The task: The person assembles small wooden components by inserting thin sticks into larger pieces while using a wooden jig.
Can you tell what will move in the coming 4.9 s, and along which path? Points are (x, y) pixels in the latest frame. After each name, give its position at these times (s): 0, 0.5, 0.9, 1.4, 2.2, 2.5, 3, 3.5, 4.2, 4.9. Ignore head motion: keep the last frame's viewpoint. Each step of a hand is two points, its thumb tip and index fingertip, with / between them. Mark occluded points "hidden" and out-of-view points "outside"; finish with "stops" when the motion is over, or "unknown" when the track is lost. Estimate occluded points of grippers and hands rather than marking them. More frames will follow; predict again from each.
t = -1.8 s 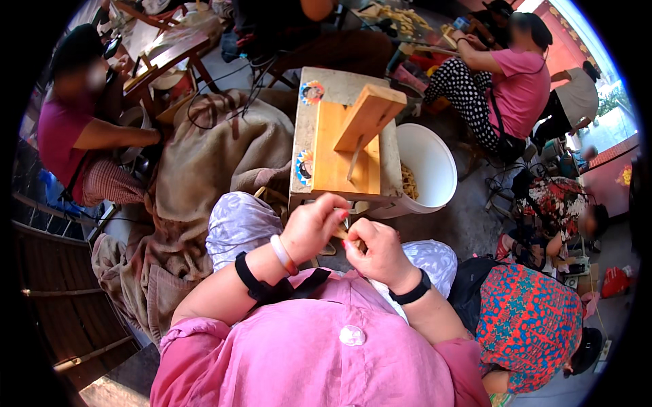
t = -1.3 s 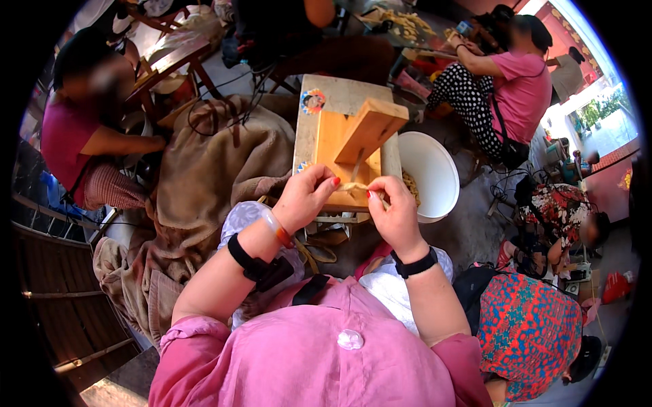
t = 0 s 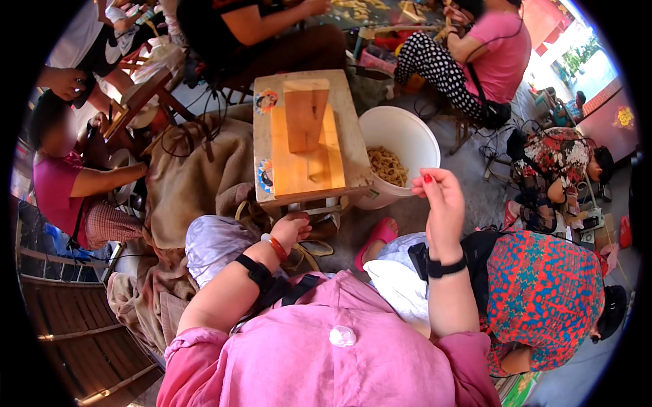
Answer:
long pale yellow flexible strip: hidden (298, 249) (298, 249) (299, 268) (301, 323) (322, 211) (319, 234) (328, 258) (319, 264) (316, 234)
left hand: (305, 220)/(307, 214) (272, 227)/(279, 215) (206, 196)/(210, 189) (247, 208)/(253, 209) (205, 406)/outside (240, 268)/(244, 227) (277, 243)/(281, 241) (329, 265)/(337, 238) (317, 254)/(327, 263) (307, 233)/(318, 217)
right hand: (427, 177)/(423, 170) outside outside (341, 269)/(322, 237) (270, 297)/(240, 284) (329, 221)/(324, 214) (358, 224)/(346, 214) (330, 250)/(315, 232) (340, 253)/(330, 246) (327, 267)/(316, 258)

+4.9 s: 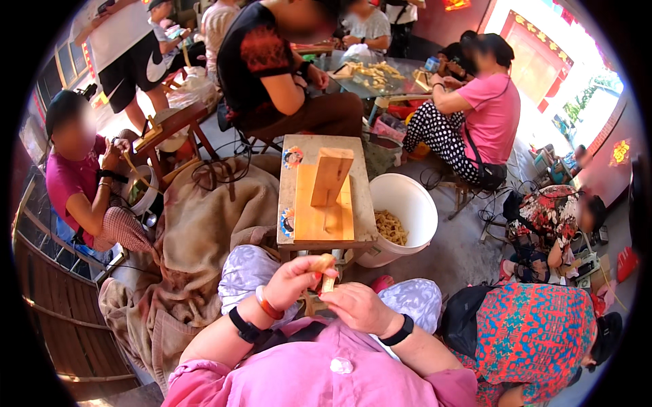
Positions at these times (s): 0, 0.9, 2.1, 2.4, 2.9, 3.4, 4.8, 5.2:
long pale yellow flexible strip: (327, 277) (343, 291) (323, 284) (324, 285) (322, 228) (318, 239) (332, 270) (323, 264)
left hand: (319, 275)/(330, 262) (339, 297)/(345, 289) (313, 257)/(315, 260) (326, 262)/(326, 258) (309, 220)/(309, 232) (306, 243)/(309, 245) (321, 276)/(328, 266) (317, 271)/(320, 267)
right hand: (334, 304)/(326, 295) (348, 284)/(344, 276) (341, 295)/(348, 301) (334, 293)/(336, 285) (344, 229)/(344, 224) (364, 236)/(362, 213) (330, 269)/(326, 259) (333, 274)/(334, 264)

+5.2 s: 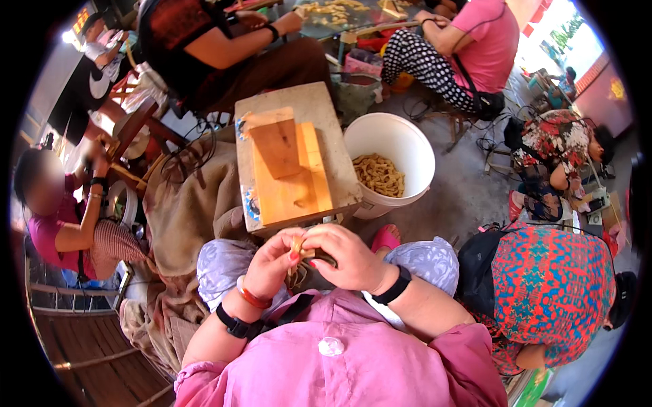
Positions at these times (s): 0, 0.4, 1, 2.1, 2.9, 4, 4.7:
long pale yellow flexible strip: (300, 249) (312, 243) (299, 252) (296, 260) (294, 233) (306, 244) (308, 236)
left hand: (297, 255)/(300, 249) (304, 247)/(311, 245) (291, 232)/(294, 229) (300, 255)/(308, 254) (286, 241)/(299, 224) (304, 255)/(307, 239) (303, 239)/(309, 234)
right hand: (315, 256)/(313, 245) (315, 256)/(323, 248) (319, 257)/(321, 251) (316, 262)/(299, 250) (314, 268)/(305, 262) (324, 243)/(321, 236) (313, 248)/(320, 243)

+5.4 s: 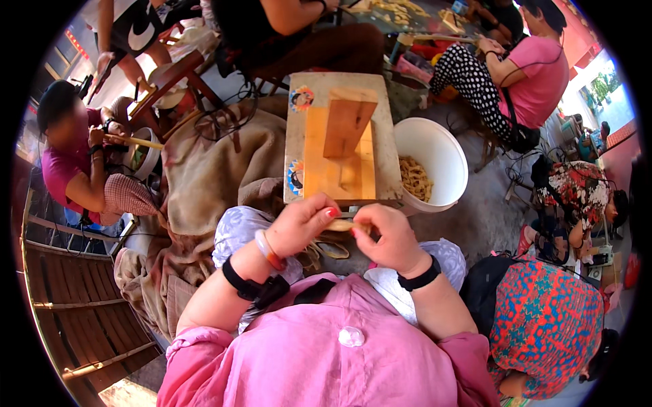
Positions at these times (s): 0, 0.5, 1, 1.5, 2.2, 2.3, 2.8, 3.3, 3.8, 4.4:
long pale yellow flexible strip: (339, 226) (310, 180) (334, 247) (339, 235) (348, 234) (346, 229) (347, 218) (340, 245) (333, 192) (317, 200)
left hand: (333, 211)/(335, 215) (316, 173)/(313, 179) (338, 233)/(341, 238) (331, 230)/(343, 215) (340, 233)/(340, 224) (341, 231)/(339, 225) (340, 227)/(346, 219) (334, 213)/(338, 208) (313, 186)/(316, 196) (324, 193)/(323, 198)
right hand: (359, 231)/(362, 225) (384, 174)/(383, 166) (353, 246)/(349, 238) (339, 255)/(336, 246) (348, 238)/(345, 221) (354, 233)/(351, 218) (345, 233)/(349, 227) (338, 245)/(346, 235) (366, 196)/(365, 187) (402, 187)/(404, 162)

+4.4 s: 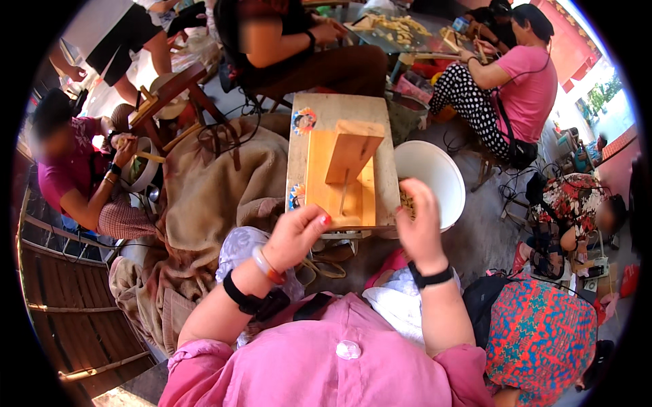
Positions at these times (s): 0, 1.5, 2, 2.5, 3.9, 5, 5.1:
long pale yellow flexible strip: (320, 224) (353, 260) (340, 243) (332, 249) (335, 252) (339, 264) (347, 271)
left hand: (327, 217)/(325, 222) (343, 265)/(351, 254) (337, 251)/(341, 244) (317, 224)/(321, 227) (334, 250)/(336, 253) (338, 272)/(342, 271) (342, 283)/(347, 274)
right hand: (403, 212)/(406, 189) (356, 246)/(352, 243) (352, 250)/(353, 243) (355, 258)/(353, 265) (356, 258)/(349, 248) (345, 258)/(347, 253) (351, 262)/(353, 258)

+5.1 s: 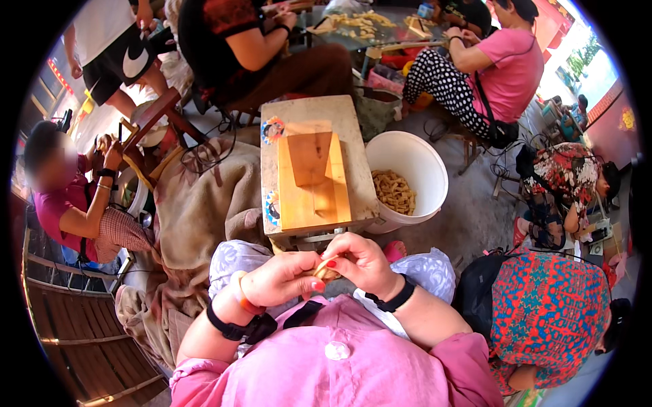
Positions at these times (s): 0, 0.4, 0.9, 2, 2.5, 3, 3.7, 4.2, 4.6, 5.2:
long pale yellow flexible strip: (324, 269) (325, 259) (313, 240) (313, 225) (296, 204) (311, 254) (320, 238) (329, 257) (320, 245) (316, 255)
left hand: (321, 281)/(325, 272) (316, 260)/(320, 252) (313, 249)/(316, 239) (295, 229)/(296, 229) (288, 208)/(286, 209) (307, 254)/(308, 256) (308, 253)/(322, 238) (322, 259)/(326, 255) (314, 248)/(319, 238) (301, 230)/(303, 227)
right hand: (326, 260)/(327, 255) (324, 244)/(320, 242) (326, 248)/(325, 242) (339, 225)/(337, 218) (369, 195)/(367, 184) (329, 257)/(326, 249) (321, 269)/(317, 262) (328, 243)/(323, 238) (332, 244)/(333, 235) (326, 253)/(328, 246)

